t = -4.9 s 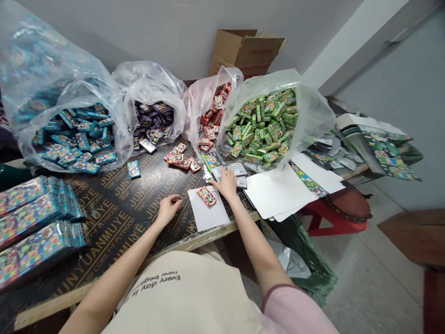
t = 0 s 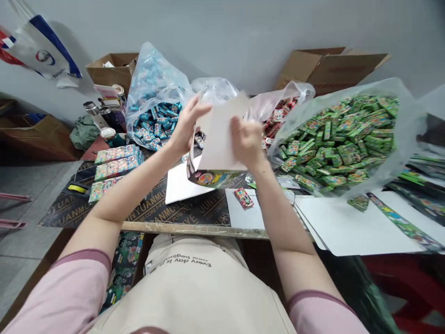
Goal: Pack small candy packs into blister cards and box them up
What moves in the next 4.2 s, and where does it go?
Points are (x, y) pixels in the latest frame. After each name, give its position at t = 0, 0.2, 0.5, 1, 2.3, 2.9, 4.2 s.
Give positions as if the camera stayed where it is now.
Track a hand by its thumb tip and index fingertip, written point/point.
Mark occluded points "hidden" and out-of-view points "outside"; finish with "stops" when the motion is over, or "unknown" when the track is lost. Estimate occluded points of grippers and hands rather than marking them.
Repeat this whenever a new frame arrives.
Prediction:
green printed cardboard display box with white interior: (218, 153) (202, 187) (192, 195) (189, 194) (188, 201) (190, 203) (199, 165)
right hand: (232, 118)/(228, 142) (192, 172)/(199, 183) (174, 193)/(183, 198) (208, 165)/(220, 149) (193, 173)/(193, 177) (197, 195)/(195, 174) (187, 184)/(187, 175)

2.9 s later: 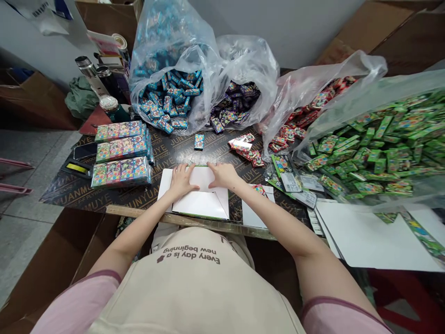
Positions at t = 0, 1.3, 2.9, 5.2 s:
green printed cardboard display box with white interior: (200, 195) (205, 172) stops
stack of multicolored candy blister cards: (122, 173) (117, 177) (138, 183) (163, 185)
stack of multicolored candy blister cards: (123, 149) (123, 149) (123, 149) (138, 155)
left hand: (199, 185)/(194, 164) (104, 174)/(101, 170) (140, 204)/(129, 170) (124, 150)/(128, 154)
right hand: (209, 187)/(209, 164) (203, 178)/(203, 166) (153, 199)/(134, 172) unknown

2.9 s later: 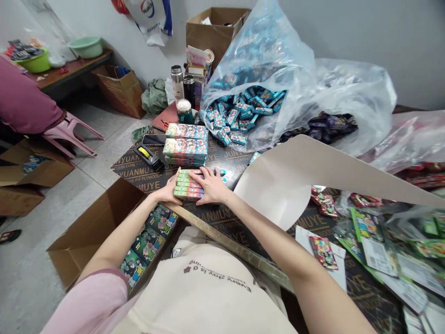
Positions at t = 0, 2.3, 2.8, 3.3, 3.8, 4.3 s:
stack of multicolored candy blister cards: (195, 185) (265, 210) stops
stack of multicolored candy blister cards: (186, 150) (195, 156) (201, 174) (204, 174) (209, 172) (205, 169)
left hand: (183, 203)/(182, 168) (186, 148)/(185, 153) unknown

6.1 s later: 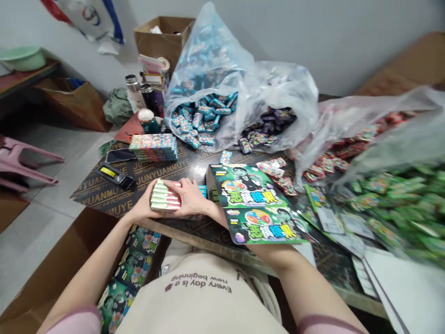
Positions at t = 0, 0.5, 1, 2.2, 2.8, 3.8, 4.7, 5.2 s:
green printed cardboard display box with white interior: (247, 202) (247, 202) (247, 202) (257, 184) (263, 197) (263, 197) (263, 197) (257, 206)
stack of multicolored candy blister cards: (174, 196) (216, 218) (257, 174) (258, 181) (250, 194) (248, 201) (242, 202) (245, 179)
right hand: (172, 217)/(166, 181) (226, 253)/(205, 181) (249, 187)/(250, 151) (253, 193)/(248, 161) (243, 205)/(238, 180) (259, 189)/(256, 186) (245, 208)/(247, 188) (264, 214)/(267, 196)

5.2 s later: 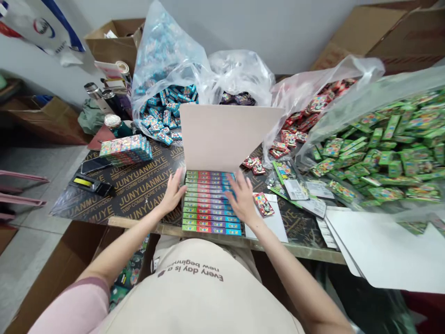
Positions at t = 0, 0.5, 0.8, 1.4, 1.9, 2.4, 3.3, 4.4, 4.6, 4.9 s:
green printed cardboard display box with white interior: (212, 186) (211, 166) (210, 164) (214, 187) (214, 178) (213, 176) (209, 176) (179, 207) stops
left hand: (185, 187)/(184, 172) (192, 168)/(190, 157) (195, 159)/(195, 154) (201, 210)/(207, 182) (196, 198)/(193, 172) (193, 197)/(195, 181) (191, 182)/(189, 169) (100, 191)/(94, 191) stops
right hand: (228, 193)/(230, 176) (224, 168)/(232, 152) (202, 184)/(206, 166) (255, 206)/(238, 208) (237, 197)/(241, 204) (228, 199)/(233, 206) (233, 190)/(234, 179) unknown

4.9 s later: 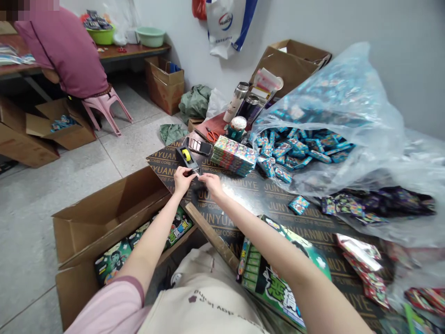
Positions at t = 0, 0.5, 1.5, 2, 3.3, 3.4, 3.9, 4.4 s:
green printed cardboard display box with white interior: (282, 269) (282, 269) (298, 285) (301, 290) (297, 288) (300, 295) (311, 304) (306, 309)
strip of clear tape: (195, 174) (204, 172) outside (285, 332) hidden hidden hidden hidden
left hand: (196, 174)/(192, 171) (195, 175)/(191, 171) (274, 314)/(298, 302) (276, 314)/(297, 302) (279, 325)/(311, 317) (276, 323)/(302, 309) outside/(306, 313) outside/(307, 317)
right hand: (199, 175)/(200, 179) (211, 178)/(211, 182) outside outside outside/(336, 321) outside/(337, 328) unknown

